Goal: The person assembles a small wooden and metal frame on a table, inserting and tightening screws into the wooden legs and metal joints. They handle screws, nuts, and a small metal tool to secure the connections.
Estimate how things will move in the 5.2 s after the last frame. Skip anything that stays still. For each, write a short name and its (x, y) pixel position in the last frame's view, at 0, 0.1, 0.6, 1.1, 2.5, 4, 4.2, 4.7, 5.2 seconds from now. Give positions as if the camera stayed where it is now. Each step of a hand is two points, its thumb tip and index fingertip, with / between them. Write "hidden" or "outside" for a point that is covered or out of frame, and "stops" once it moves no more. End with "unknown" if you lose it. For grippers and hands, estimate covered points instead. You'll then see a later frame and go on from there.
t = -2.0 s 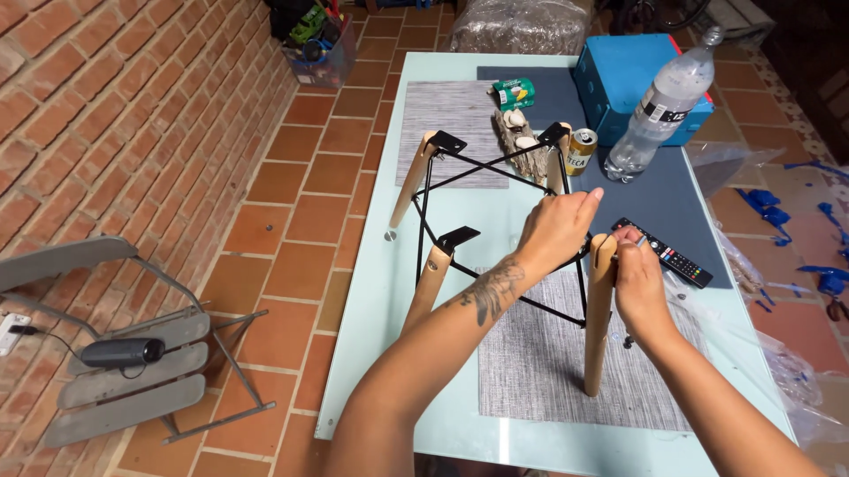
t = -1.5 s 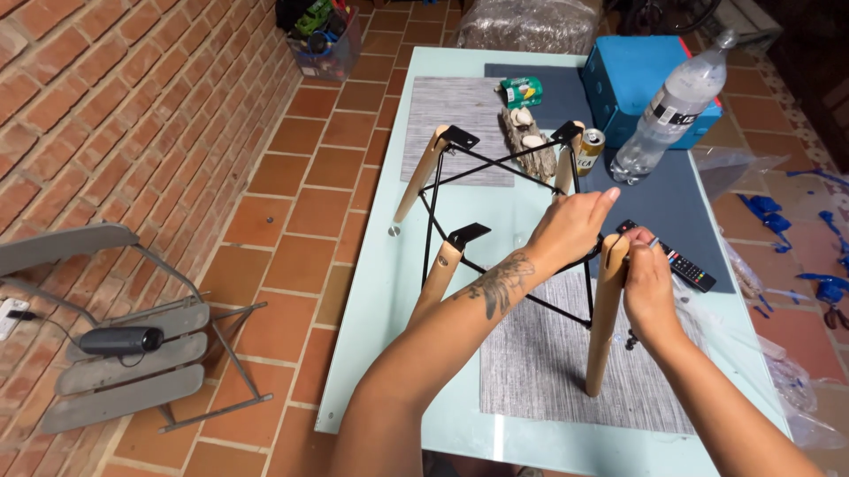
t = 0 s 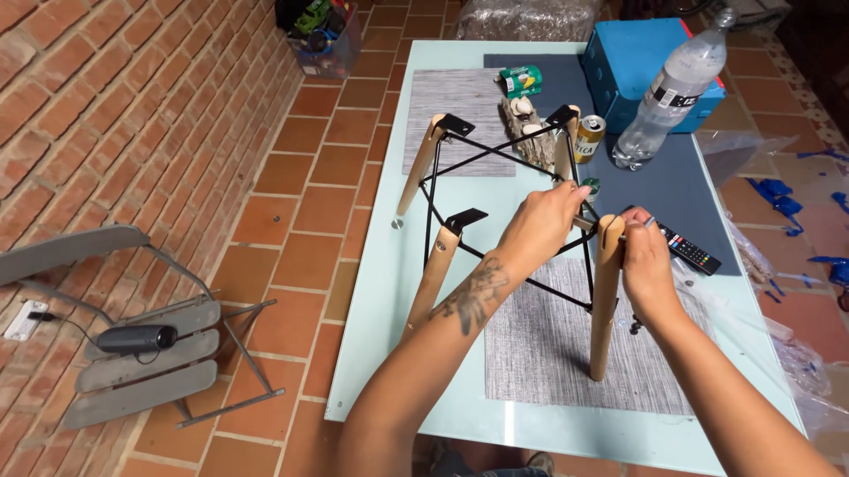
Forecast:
chair base with wooden legs and black metal struts: (511, 220) (511, 219) (508, 217) (510, 221) (498, 223) (507, 220) (508, 219) (500, 198) (491, 199)
small flat metal wrench: (582, 223) (585, 222) hidden hidden (578, 223) (588, 217) (582, 219) (565, 203) (571, 214)
left hand: (585, 191)/(574, 213) (592, 190)/(580, 211) (607, 178)/(594, 211) (597, 189)/(592, 220) (577, 169)/(550, 213) (592, 193)/(597, 191) (574, 209)/(602, 209) (577, 211)/(570, 211) (558, 219)/(541, 227)
right hand: (635, 222)/(617, 230) (635, 223)/(617, 231) (637, 223)/(619, 232) (636, 226)/(617, 234) (632, 226)/(619, 235) (632, 227)/(612, 233) (624, 229)/(611, 238) (626, 223)/(625, 249) (637, 212)/(625, 251)

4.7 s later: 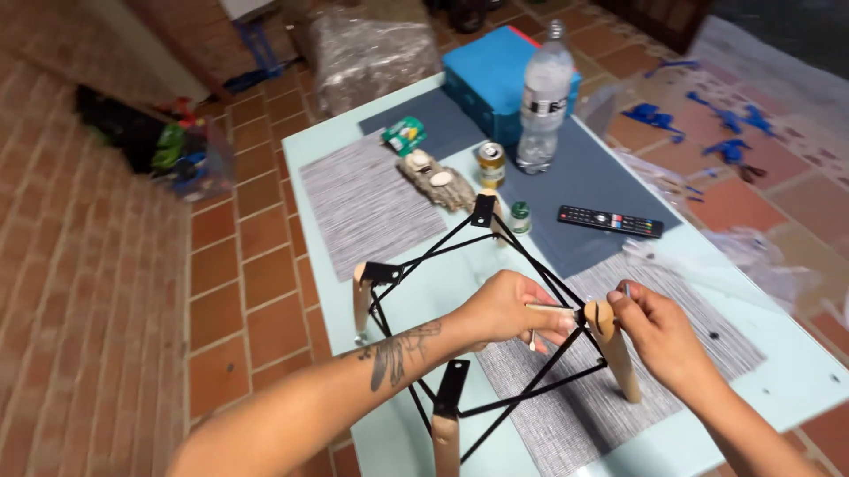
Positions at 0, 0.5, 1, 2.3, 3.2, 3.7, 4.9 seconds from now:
small flat metal wrench: (552, 311) (565, 322) (560, 320) (550, 324) (562, 328) stops
left hand: (572, 321)/(559, 314) (556, 335)/(541, 344) (562, 325)/(545, 347) (528, 375)/(551, 342) (551, 329)/(530, 338) (550, 334)/(529, 343) (551, 327)/(541, 340)
right hand: (614, 295)/(628, 323) (626, 294)/(637, 339) (626, 305)/(635, 340) (620, 302)/(601, 346) (621, 307)/(630, 347) (618, 305)/(628, 348) (618, 304)/(606, 330)

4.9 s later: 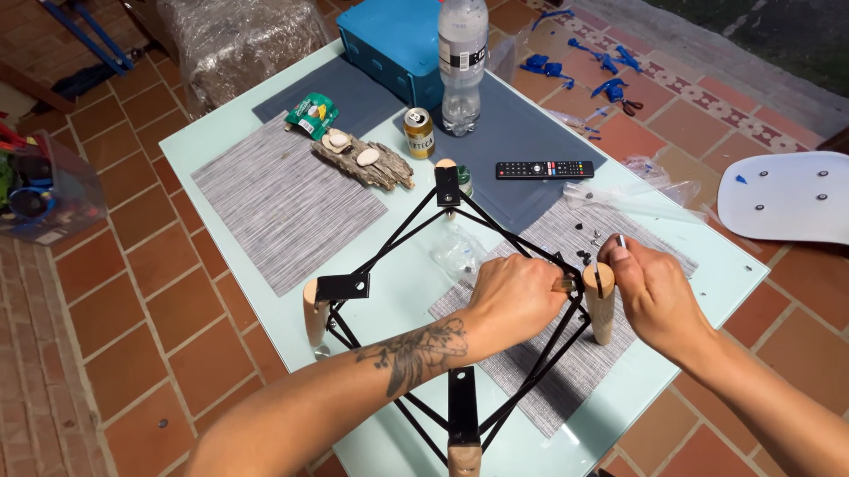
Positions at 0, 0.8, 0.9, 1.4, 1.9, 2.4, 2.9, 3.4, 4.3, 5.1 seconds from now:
silver hex key: (621, 242) (633, 276) (631, 273) (628, 274) (630, 256) hidden hidden hidden hidden hidden
right hand: (617, 246)/(606, 276) (640, 288)/(611, 273) (638, 280)/(631, 271) (631, 278)/(635, 270) (622, 267)/(591, 235) (597, 234)/(619, 281) (600, 212)/(643, 262) (599, 219)/(658, 276) (609, 212)/(622, 265) (611, 208)/(614, 257)

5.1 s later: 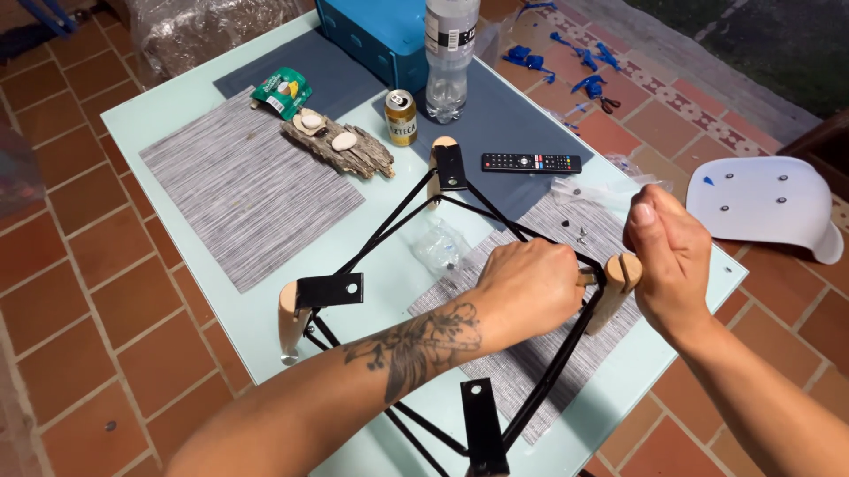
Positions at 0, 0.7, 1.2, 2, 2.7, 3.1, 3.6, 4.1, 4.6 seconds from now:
chair base with wooden legs and black metal struts: (454, 305) (465, 301) (467, 309) (467, 310) (481, 312) (486, 312) (484, 303) (476, 299) (478, 307)
small flat metal wrench: (586, 278) (590, 282) (587, 281) (593, 283) (597, 281) (603, 281) (609, 276) (601, 272) (601, 276)
silver hex key: hidden hidden (666, 265) (677, 270) (649, 278) (650, 265) (659, 271) stops
left hand: (576, 284)/(558, 290) (573, 289)/(554, 298) (575, 287)/(560, 300) (587, 293)/(567, 304) (586, 288)/(565, 295) stops
right hand: (643, 204)/(638, 256) (673, 241)/(645, 256) (696, 262)/(619, 234) (722, 262)/(663, 288) (711, 268)/(658, 291) (723, 304)/(661, 312) (659, 268)/(686, 296) (655, 293)/(654, 299) (664, 262)/(667, 254)

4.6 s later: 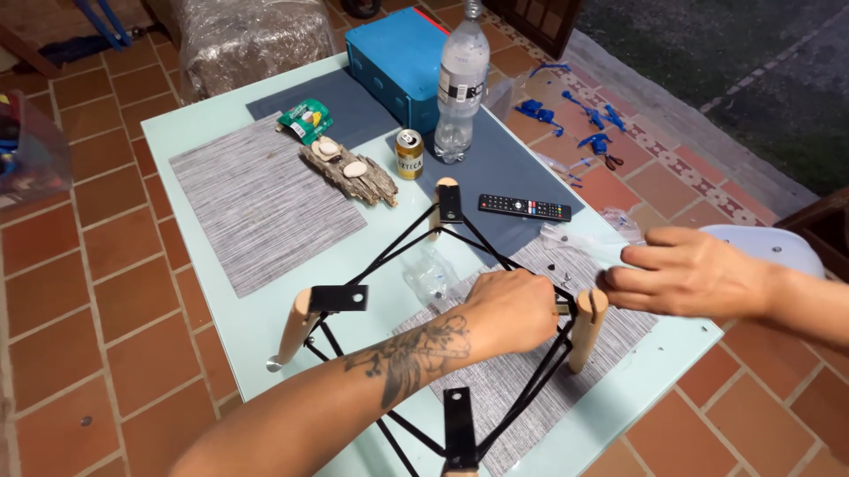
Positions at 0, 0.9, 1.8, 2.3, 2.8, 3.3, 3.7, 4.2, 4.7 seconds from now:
silver hex key: (616, 304) (611, 303) (611, 304) (611, 304) (614, 307) (616, 309) (618, 310) (619, 282) (632, 323)
right hand: (613, 297)/(620, 291) (641, 307)/(621, 306) (641, 311)/(650, 316) (604, 290)/(639, 314) (654, 309)/(622, 306) (615, 333)/(637, 325) (649, 283)/(669, 333) (617, 305)/(621, 310) (633, 298)/(646, 335)

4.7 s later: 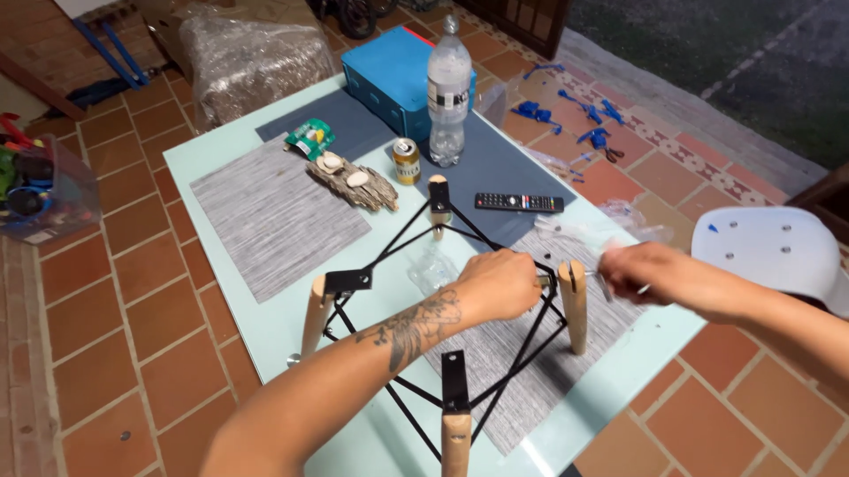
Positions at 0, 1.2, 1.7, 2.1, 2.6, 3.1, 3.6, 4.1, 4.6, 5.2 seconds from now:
chair base with wooden legs and black metal struts: (443, 303) (444, 304) (437, 308) (449, 301) (468, 292) (517, 285) (531, 287) (487, 298) (472, 293) (471, 305)
small flat metal wrench: (544, 281) (546, 279) (517, 279) (504, 279) (530, 275) (538, 272) (541, 272) (536, 271) (538, 276) (539, 282)
silver hex key: (606, 286) hidden hidden hidden (602, 275) (586, 268) (600, 264) (588, 260) (588, 255) (597, 266)
left hand: (528, 284)/(518, 291) (535, 287)/(524, 289) (540, 288)/(529, 298) (529, 284)/(531, 296) (560, 279)/(553, 279) (569, 278)/(563, 280) (576, 279)/(569, 276) (563, 275)/(562, 275) (562, 295)/(550, 280) (549, 289)/(523, 297)
right hand: (605, 264)/(620, 296) (646, 345)/(639, 376) (404, 431)/(403, 425) (474, 422)/(467, 434) (616, 278)/(601, 286) (599, 271)/(606, 291) (613, 271)/(619, 282) (588, 268)/(603, 281) (583, 253)/(616, 270) (614, 268)/(613, 270)

